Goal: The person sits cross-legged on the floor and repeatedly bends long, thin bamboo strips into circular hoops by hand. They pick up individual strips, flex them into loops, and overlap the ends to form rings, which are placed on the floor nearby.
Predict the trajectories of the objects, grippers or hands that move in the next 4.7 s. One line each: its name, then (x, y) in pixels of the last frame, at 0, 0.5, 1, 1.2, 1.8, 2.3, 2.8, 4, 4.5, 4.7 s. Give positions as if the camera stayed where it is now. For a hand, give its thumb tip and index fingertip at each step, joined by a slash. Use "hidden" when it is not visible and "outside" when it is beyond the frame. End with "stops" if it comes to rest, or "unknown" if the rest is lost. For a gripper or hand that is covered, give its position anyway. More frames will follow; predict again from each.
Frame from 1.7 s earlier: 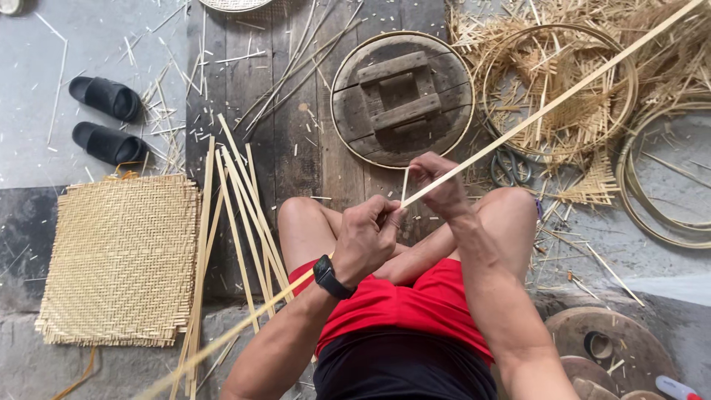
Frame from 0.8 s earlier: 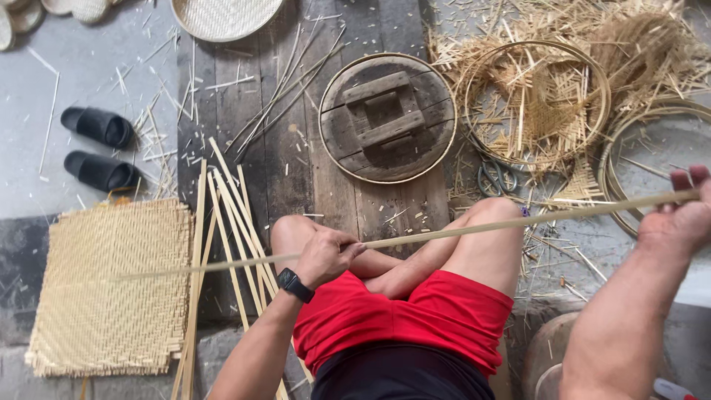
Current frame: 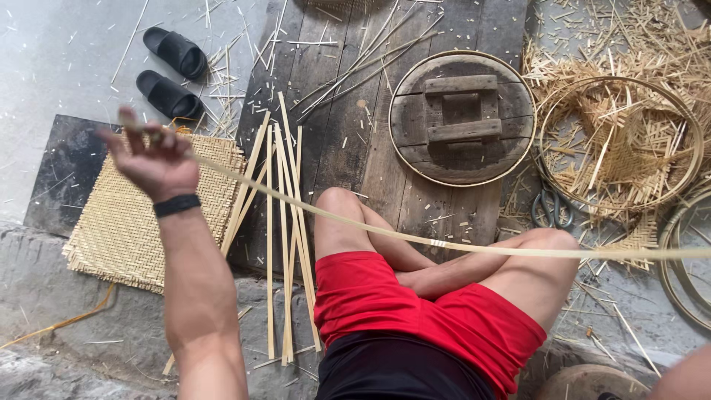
bamboo hoop strip: (435, 242) (445, 248) (459, 250) (457, 250) (477, 270) (479, 256) (469, 134) (456, 149) (450, 158) (440, 153)
thin bamboo binding strip: hidden (517, 238) (518, 246) (507, 252) (529, 268) (561, 253) (488, 224) (442, 223) (416, 185) (391, 159)
left hand: (113, 133)/(128, 111) (454, 180)/(444, 193) (473, 209)/(462, 216) (469, 218)/(462, 223) (434, 259)/(431, 271) (383, 265)/(398, 277) (406, 207)/(415, 211) (407, 211)/(417, 213) (418, 214)/(422, 217) (427, 213)/(428, 212)

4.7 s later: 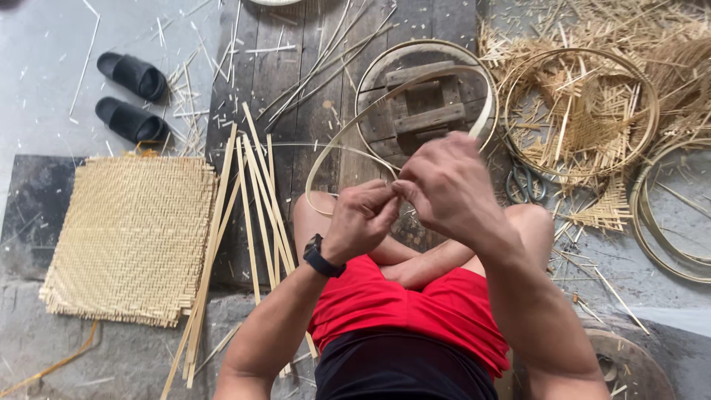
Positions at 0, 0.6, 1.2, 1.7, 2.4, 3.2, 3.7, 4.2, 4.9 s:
bamboo hoop strip: (400, 139) (477, 189) (416, 163) (474, 187) (425, 126) (414, 128) (455, 155) (477, 133) (435, 277)
thin bamboo binding strip: (350, 150) (364, 171) (364, 188) (365, 205) (381, 210) (401, 217) hidden hidden hidden
left hand: (395, 199)/(396, 199) (416, 251)/(423, 251) (396, 219)/(395, 218) (426, 262)/(435, 258) (380, 214)/(385, 221) (376, 207)/(382, 211) (389, 224)/(400, 209) (395, 203)/(389, 181) (389, 220)/(390, 217)
right hand: (398, 181)/(404, 173) (405, 196)/(399, 205) (399, 231)/(400, 228) (418, 205)/(408, 218) (414, 208)/(412, 210) (410, 243)/(410, 235) (404, 211)/(396, 199) (394, 192)/(384, 187) (383, 216)/(389, 207)

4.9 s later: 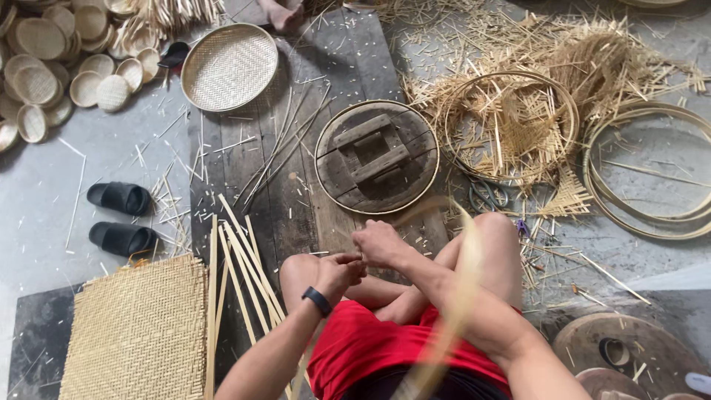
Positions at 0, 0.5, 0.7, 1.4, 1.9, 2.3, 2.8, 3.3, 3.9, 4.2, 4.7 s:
bamboo hoop strip: (422, 300) (287, 290) (273, 294) (307, 293) (309, 192) (395, 222) (359, 191) (376, 193) (395, 216) hidden hidden
thin bamboo binding strip: hidden (363, 244) (371, 237) (298, 217) (238, 200) (326, 229) (304, 242) hidden hidden hidden hidden
square woven bamboo mat: (139, 333) (139, 333) (139, 333) (139, 333) (139, 333) (139, 333) (139, 333) (139, 333) (139, 333) (139, 333) (105, 326)
left hand: (364, 258)/(366, 255) (356, 240)/(359, 242) (355, 239)/(359, 236) (364, 233)/(365, 247) (248, 204)/(244, 206) (327, 241)/(326, 234) (277, 249)/(277, 244) (256, 222)/(272, 225) (281, 238)/(292, 240) (209, 300)/(189, 299) (175, 335)/(167, 325)
right hand: (358, 255)/(362, 245) (375, 233)/(370, 230) (383, 237)/(373, 234) (377, 253)/(379, 253) (445, 219)/(431, 223) (330, 250)/(339, 270) (324, 245)/(340, 254) (427, 198)/(437, 177) (486, 194)/(474, 191) (508, 188)/(495, 192) (354, 306)/(350, 314)

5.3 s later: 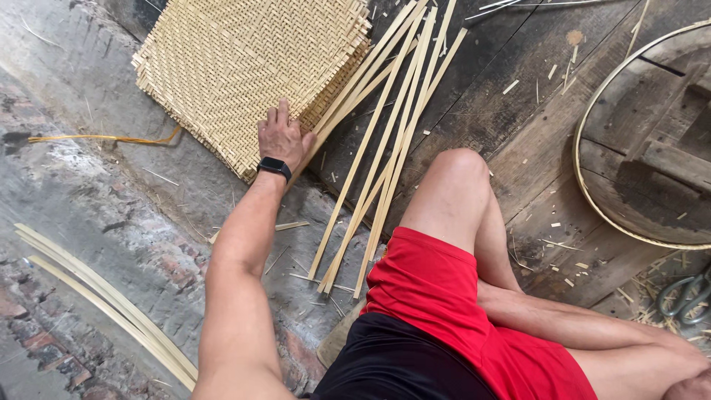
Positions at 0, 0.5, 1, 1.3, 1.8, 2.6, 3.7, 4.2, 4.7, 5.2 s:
square woven bamboo mat: (250, 67) (215, 58) (244, 67) (235, 65) (248, 72) (205, 52) (249, 82) (242, 88) stops
bunch of flat bamboo strips: (394, 150) (394, 150) (394, 150) (394, 150) (394, 150) (394, 150) (394, 150) (394, 150) (365, 115) (354, 136)
left hand: (312, 131)/(297, 123) (249, 89)/(259, 77) (301, 138)/(285, 124) (269, 106)/(259, 103) (290, 129)/(284, 128) (223, 84)/(219, 73) (291, 164)/(286, 155) (371, 213)/(346, 185) (327, 184)/(325, 175) (318, 181)/(313, 175)
right hand: (454, 266)/(443, 265) (454, 265)/(444, 264) (452, 265)/(443, 264) (450, 264)/(440, 263) (452, 264)/(443, 263) (449, 262)/(442, 262) (451, 262)/(446, 262) (454, 263)/(450, 262) (462, 268)/(457, 268) (489, 280)/(485, 279)

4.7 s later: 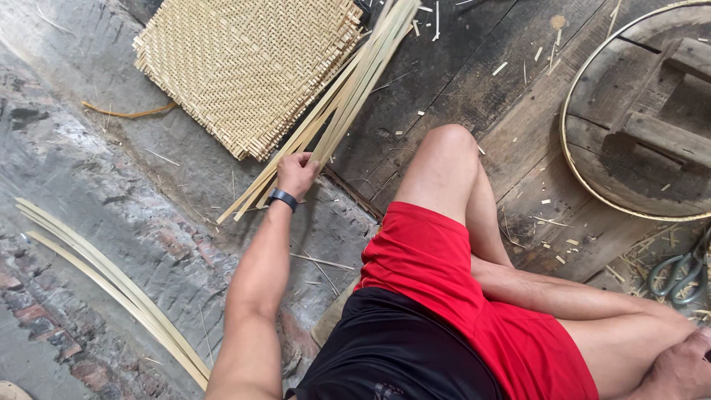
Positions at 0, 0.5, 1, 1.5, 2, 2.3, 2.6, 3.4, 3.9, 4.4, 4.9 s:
bunch of flat bamboo strips: (361, 87) (350, 109) (353, 113) (365, 136) (354, 137) stops
long flat bamboo strip: hidden hidden hidden (389, 152) (412, 147) (475, 138) (686, 158) (699, 111) outside (689, 264) (692, 312)
long flat bamboo strip: hidden hidden hidden (372, 141) (395, 135) (386, 80) (415, 58) (518, 73) (504, 237) (553, 271) (560, 304)
left hand: (323, 157)/(321, 150) (315, 154)/(310, 149) (331, 171)/(329, 161) (372, 187)/(372, 178) (368, 183)/(357, 168) (372, 177)/(378, 170) (366, 171)/(376, 180) (429, 198)/(436, 187) (329, 231)/(335, 227) (514, 267)/(527, 240) (552, 292)/(543, 296)
right hand: (454, 240)/(449, 241) (481, 253)/(477, 253) (669, 299)/(665, 299) (374, 210)/(375, 206) (384, 212)/(385, 215) (441, 209)/(439, 203) (519, 274)/(498, 261) (548, 231)/(522, 238) (624, 263)/(625, 251) (608, 280)/(607, 267) (639, 312)/(636, 302)

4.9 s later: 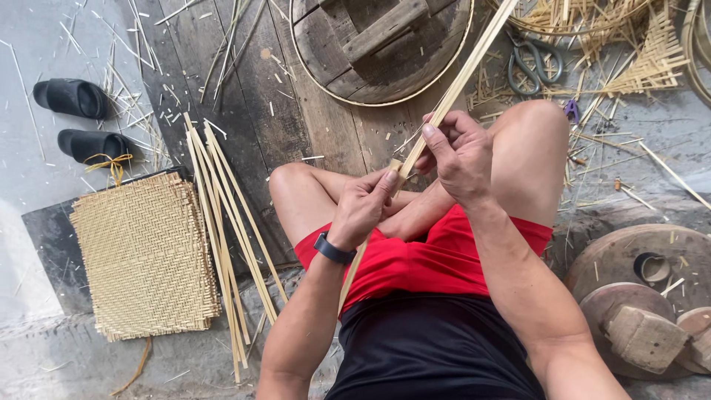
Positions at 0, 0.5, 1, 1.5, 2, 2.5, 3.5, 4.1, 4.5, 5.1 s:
long flat bamboo strip: (458, 87) (464, 85) (444, 118) (481, 106) (266, 57) (204, 56) (313, 42) (408, 54) (441, 56) (407, 101)
long flat bamboo strip: (402, 176) (408, 177) (341, 216) (401, 217) (275, 179) (224, 168) (310, 137) (369, 158) (368, 176) (325, 196)
thin bamboo binding strip: hidden hidden hidden hidden (207, 23) (196, 1) (307, 143) (395, 153) (406, 153) (562, 116)
left hand: (393, 174)/(404, 180) (396, 185)/(407, 189) (328, 225)/(335, 234) (386, 226)/(394, 234) (274, 192)/(288, 198) (220, 176)/(234, 175) (305, 144)/(327, 142) (364, 164)/(378, 174) (366, 182)/(373, 189) (324, 197)/(326, 211)
right hand: (428, 127)/(425, 122) (424, 154)/(425, 168) unknown

